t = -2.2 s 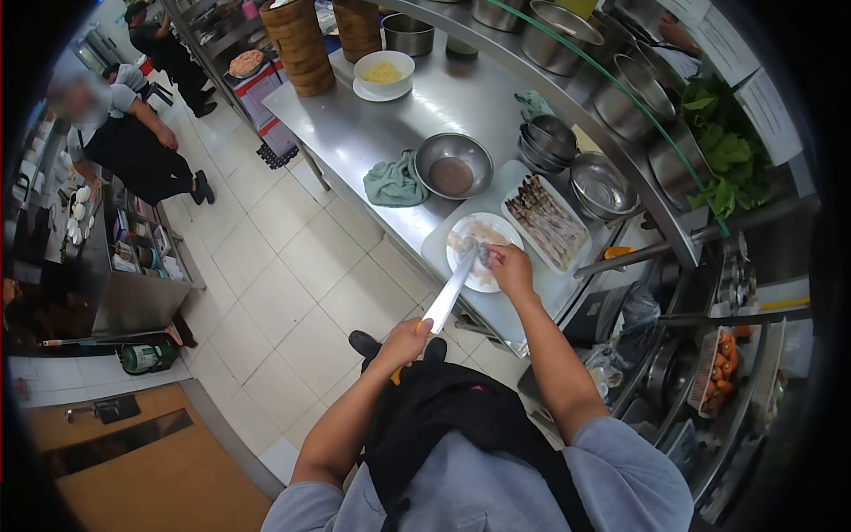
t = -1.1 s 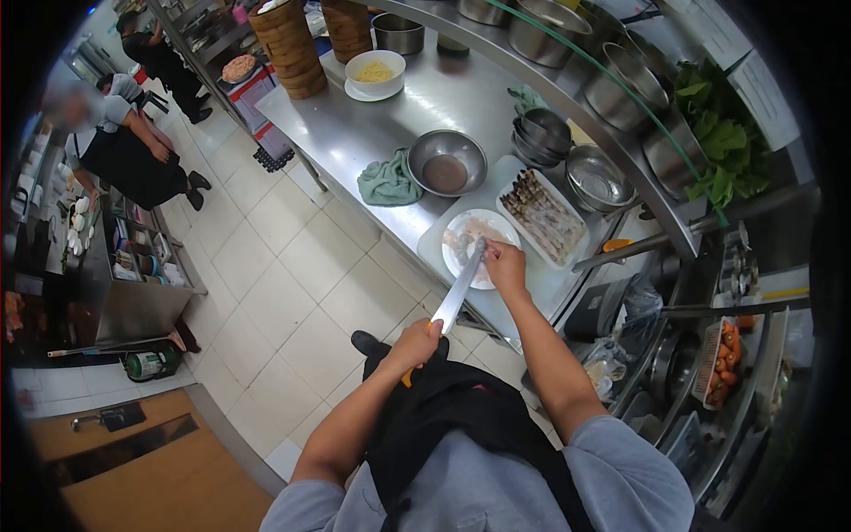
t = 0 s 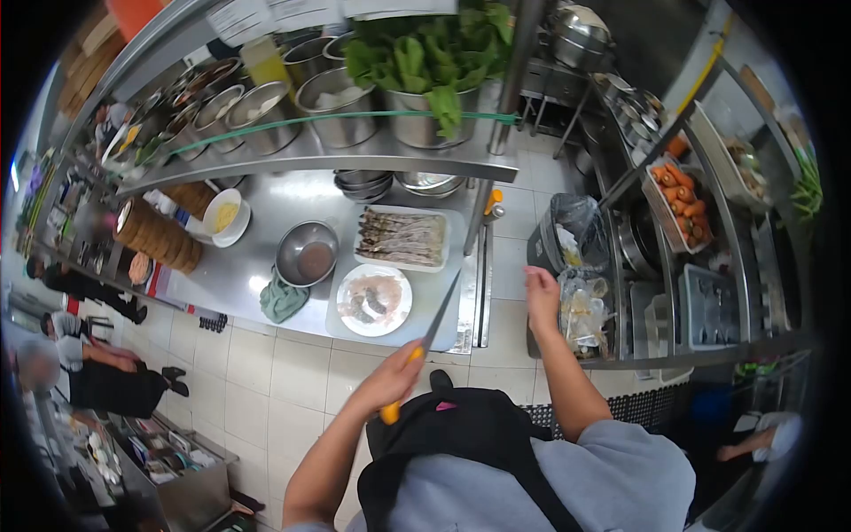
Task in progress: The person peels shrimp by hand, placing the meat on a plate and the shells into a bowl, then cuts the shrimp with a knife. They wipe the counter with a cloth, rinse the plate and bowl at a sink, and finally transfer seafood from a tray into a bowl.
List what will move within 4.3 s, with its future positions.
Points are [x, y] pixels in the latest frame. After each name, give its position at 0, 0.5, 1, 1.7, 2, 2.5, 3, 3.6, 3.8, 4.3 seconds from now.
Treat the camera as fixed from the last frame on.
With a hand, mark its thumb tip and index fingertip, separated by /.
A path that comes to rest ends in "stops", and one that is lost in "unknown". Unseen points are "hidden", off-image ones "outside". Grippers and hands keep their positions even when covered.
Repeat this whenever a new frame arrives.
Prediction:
orange-handled knife: [425, 343] [486, 281] [487, 270] stops
peeled shrimp: [362, 313] [362, 313] [350, 310] [331, 307] [261, 392] [196, 374] [130, 352] [106, 302] hidden hidden
peeled shrimp: [378, 306] [378, 306] [378, 306] [370, 294] [405, 288] [208, 317] [118, 344] [97, 301] hidden hidden
left hand: [422, 359]/[422, 341] [491, 292]/[490, 284] [361, 304]/[351, 295] [312, 320]/[307, 312] [246, 399]/[243, 390] [178, 377]/[176, 367] [110, 343]/[114, 341] [92, 298]/[95, 296] [85, 273]/[90, 272] [140, 377]/[141, 379]
right hand: [531, 269]/[525, 267] [574, 314]/[568, 314] [385, 303]/[385, 293] [367, 301]/[366, 283] [394, 282]/[396, 270] [206, 316]/[203, 306] [116, 343]/[114, 339] [112, 315]/[115, 310] [131, 329]/[134, 325] [226, 454]/[228, 451]

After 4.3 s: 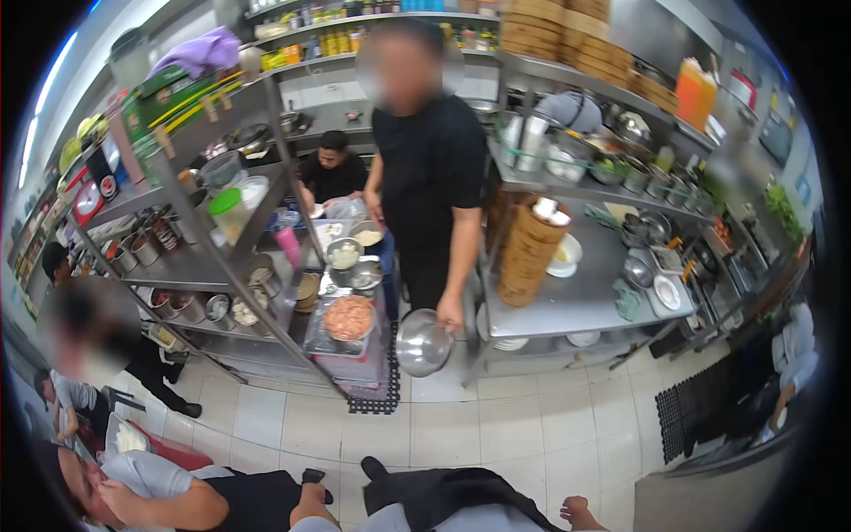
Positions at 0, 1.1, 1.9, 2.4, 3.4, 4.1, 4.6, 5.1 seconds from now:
round white plate: [668, 293] [668, 293] [677, 297] [710, 319] [755, 351] [713, 306] [713, 301] [729, 304]
left hand: [326, 486]/[327, 488] [629, 277]/[623, 279] [626, 281]/[617, 284] unknown
right hand: [564, 496]/[561, 493] [688, 368]/[685, 370] [680, 311]/[679, 310] unknown

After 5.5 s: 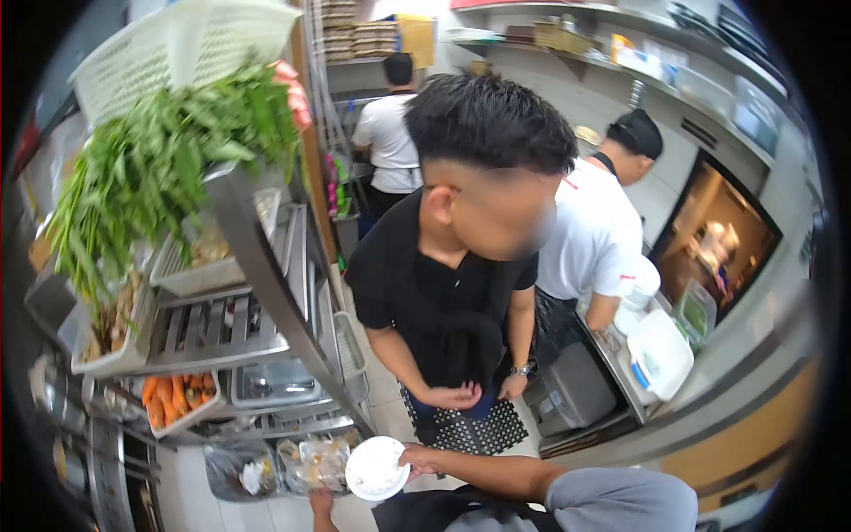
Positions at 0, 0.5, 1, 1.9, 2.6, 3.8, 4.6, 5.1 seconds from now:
round white plate: [378, 468] [350, 448] [452, 390] [692, 321] [624, 191] [521, 178] [574, 252] [582, 245]
left hand: [325, 483]/[324, 485] [347, 439]/[346, 440] [357, 425]/[354, 427] [404, 356]/[397, 359] [423, 282]/[421, 287] [515, 166]/[520, 168] [571, 251]/[570, 253] [581, 256]/[582, 262]
right hand: [396, 461]/[384, 452] [371, 449]/[361, 432] [476, 412]/[480, 388] [696, 339]/[700, 336] [643, 203]/[650, 205] [527, 177]/[535, 184] [568, 228]/[571, 235] [580, 271]/[582, 272]

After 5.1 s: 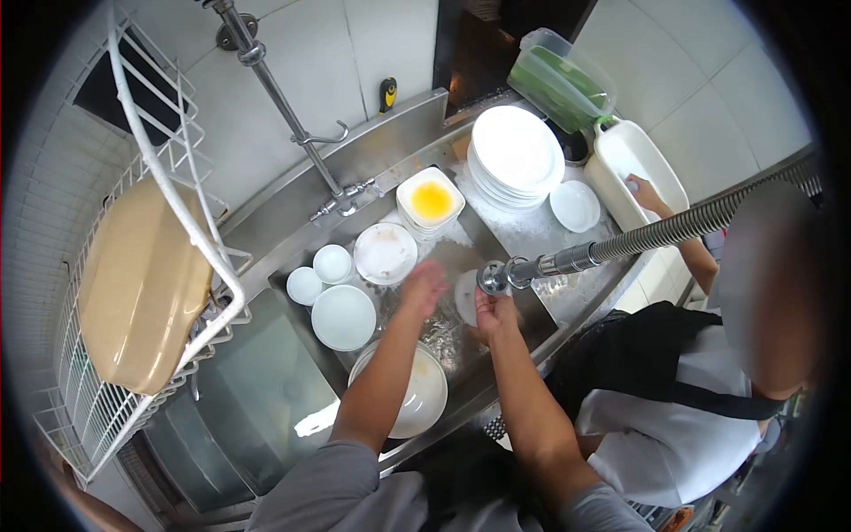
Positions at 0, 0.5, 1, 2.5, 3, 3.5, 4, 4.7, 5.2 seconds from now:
green cloth: hidden hidden hidden [750, 310] [750, 310] [750, 310] [750, 310] [756, 300] [746, 343]
left hand: [435, 269]/[434, 260] [479, 266]/[483, 266] [493, 280]/[500, 288] unknown

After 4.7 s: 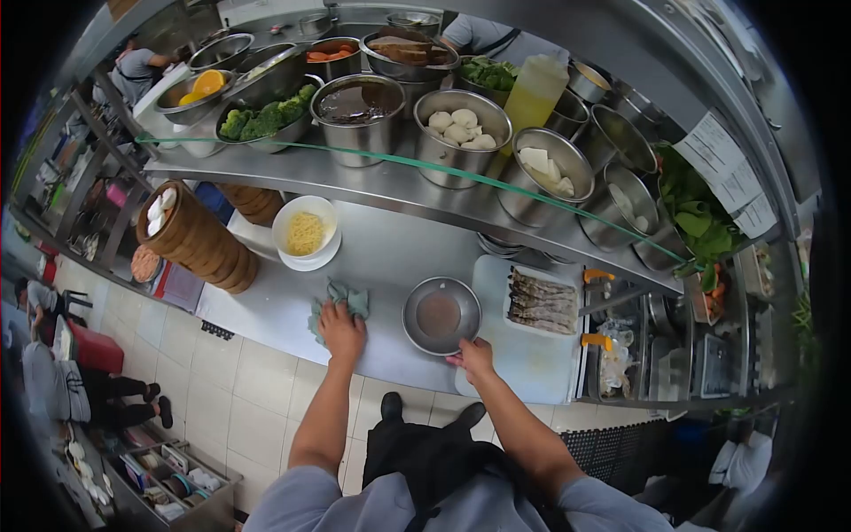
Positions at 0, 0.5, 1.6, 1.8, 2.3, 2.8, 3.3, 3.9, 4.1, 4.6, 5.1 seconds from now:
green cloth: [338, 310] [442, 276] [422, 348] [445, 391] [529, 353] [548, 422] [531, 422] [420, 333] [422, 360] [396, 402] [297, 323]
steel bowl with pinkish liquid: [441, 315] [493, 394] [464, 427] [459, 419] [509, 433] [529, 431] [526, 438] [530, 442] [517, 412] [463, 326] [416, 303]
left hand: [358, 313]/[345, 296] [455, 295]/[464, 282] [427, 363]/[437, 348] [441, 397]/[453, 390] [541, 352]/[545, 348] [553, 404]/[558, 404] [527, 422]/[542, 416] [419, 340]/[434, 330] [433, 363]/[447, 363] [400, 410]/[414, 412] [306, 327]/[310, 312]
right hand: [459, 337]/[458, 337] [511, 423]/[507, 415] [479, 437]/[478, 432] [476, 430]/[475, 428] [511, 449]/[510, 446] [528, 446]/[528, 446] [526, 452]/[524, 450] [539, 460]/[536, 456] [533, 433]/[529, 426] [489, 352]/[485, 345] [429, 329]/[434, 324]

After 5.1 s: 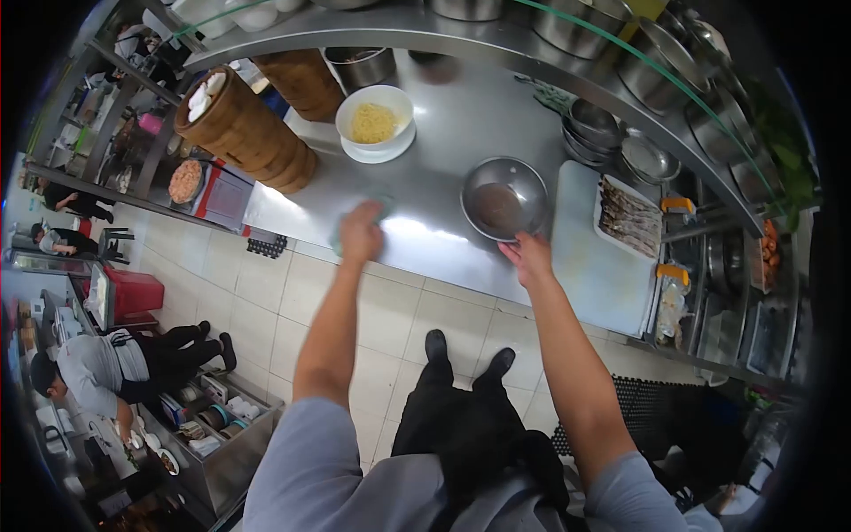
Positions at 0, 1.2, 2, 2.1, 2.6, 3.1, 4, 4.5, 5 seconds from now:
green cloth: [363, 221] [568, 241] [649, 210] [632, 212] [629, 213] [658, 241] [506, 293] [520, 274] [508, 273]
white tray of seafood: [629, 218] [631, 227] [689, 354] [699, 357] [704, 363] [702, 367] [639, 281] stops
left hand: [374, 225]/[380, 207] [570, 251]/[576, 232] [647, 220]/[654, 212] [634, 229]/[643, 223] [632, 232]/[636, 222] [656, 242]/[662, 236] [508, 284]/[519, 280] [517, 291]/[528, 272] [509, 289]/[520, 270]
right hand: [516, 231]/[519, 227] [641, 250]/[639, 248] [678, 390]/[680, 384] [686, 392]/[687, 388] [688, 396]/[688, 394] [686, 401]/[686, 400] [651, 304]/[648, 298] [647, 302]/[646, 296] [635, 309]/[633, 303]

